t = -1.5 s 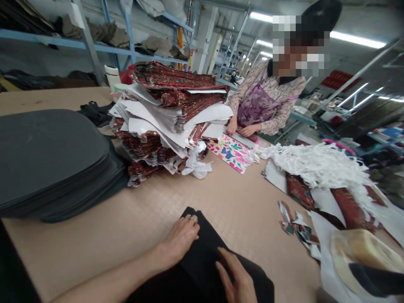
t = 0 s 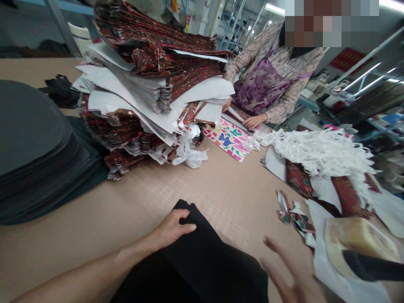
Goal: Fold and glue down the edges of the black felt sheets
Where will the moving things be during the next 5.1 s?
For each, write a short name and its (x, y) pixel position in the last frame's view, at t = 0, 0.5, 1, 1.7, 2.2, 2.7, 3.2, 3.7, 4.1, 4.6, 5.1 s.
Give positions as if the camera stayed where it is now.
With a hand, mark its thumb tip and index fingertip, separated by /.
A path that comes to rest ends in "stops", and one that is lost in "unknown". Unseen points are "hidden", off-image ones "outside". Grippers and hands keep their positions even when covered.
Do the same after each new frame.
black felt sheet: (196, 263) (184, 242) (181, 238) (189, 253) (195, 260) (197, 263) (197, 262) (199, 272) (198, 269) (204, 274) (208, 274)
left hand: (197, 229)/(196, 228) (195, 208)/(193, 212) (191, 207)/(191, 213) (188, 207)/(187, 213) (189, 206)/(189, 209) (194, 207)/(198, 212) (186, 225)/(202, 221) (202, 244)/(218, 237) (185, 219)/(199, 213) (224, 252)/(227, 256) (222, 258)/(230, 255)

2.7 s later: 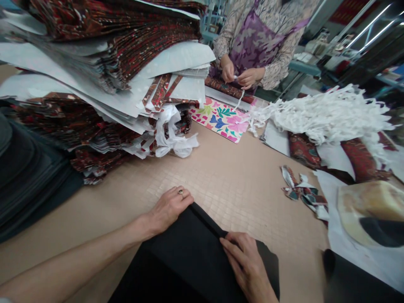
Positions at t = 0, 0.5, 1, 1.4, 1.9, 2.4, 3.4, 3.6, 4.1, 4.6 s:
black felt sheet: (193, 259) (193, 258) (196, 269) (195, 266) (202, 269) (207, 268) (209, 267) (208, 262) (211, 259) (210, 257)
left hand: (185, 199)/(190, 204) (178, 220)/(196, 212) (198, 237)/(214, 227) (176, 214)/(191, 205) (223, 243)/(227, 246) (222, 249)/(231, 244) (240, 264)/(257, 255) (241, 263)/(256, 253) (246, 264)/(267, 253) (245, 262)/(266, 253)
right hand: (229, 250)/(219, 241) (229, 250)/(219, 243) (230, 249)/(219, 242) (229, 249)/(220, 244) (239, 249)/(237, 240) (256, 258)/(244, 248) (282, 273)/(265, 255) (292, 275)/(277, 256) (294, 277)/(279, 259) (292, 282)/(278, 257)

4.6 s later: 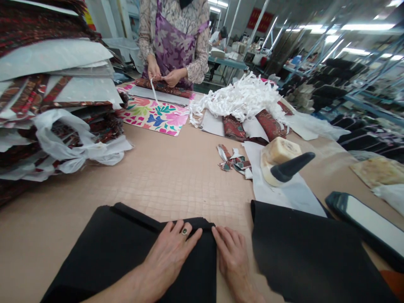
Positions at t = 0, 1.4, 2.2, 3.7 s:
black felt sheet: (142, 261) (136, 268) (151, 258) (156, 250)
left hand: (183, 248)/(201, 230) (191, 244)/(194, 249) (212, 235)/(215, 239) (211, 235)/(208, 241)
right hand: (222, 245)/(210, 229) (212, 258)/(213, 238) (219, 243)/(213, 237) (221, 230)/(214, 236)

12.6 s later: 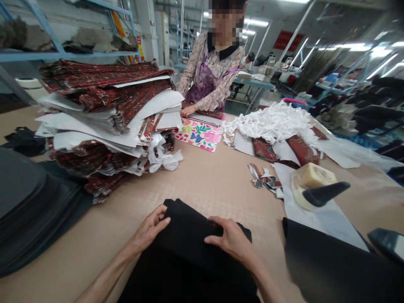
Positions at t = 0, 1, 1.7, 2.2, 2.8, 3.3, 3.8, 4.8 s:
black felt sheet: (193, 257) (176, 235) (178, 244) (178, 249) (180, 255) (186, 263) (188, 263) (202, 247)
left hand: (171, 219)/(170, 219) (159, 222)/(163, 217) (172, 225)/(173, 212) (158, 243)/(155, 250) (157, 266)/(155, 254) outside/(149, 264) (141, 257)/(150, 244) (177, 243)/(185, 224)
right hand: (207, 238)/(206, 220) (192, 219)/(189, 210) (189, 219)/(184, 216) (180, 218)/(182, 219) (182, 217)/(182, 220) (184, 215)/(183, 218) (180, 216)/(180, 212) (247, 249)/(240, 247)

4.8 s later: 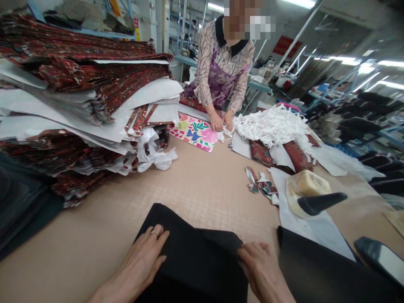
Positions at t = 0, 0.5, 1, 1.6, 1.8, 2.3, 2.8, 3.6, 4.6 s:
black felt sheet: (193, 261) (187, 263) (168, 250) (160, 246) (158, 244) (167, 247) (158, 241) (154, 237) (164, 248)
left hand: (165, 255)/(175, 233) (162, 231)/(171, 231) (162, 213)/(168, 205) (158, 215)/(159, 215) (159, 218)/(162, 207) (160, 227)/(163, 223) (163, 216)/(161, 217) (158, 211)/(159, 216) (159, 211)/(158, 217)

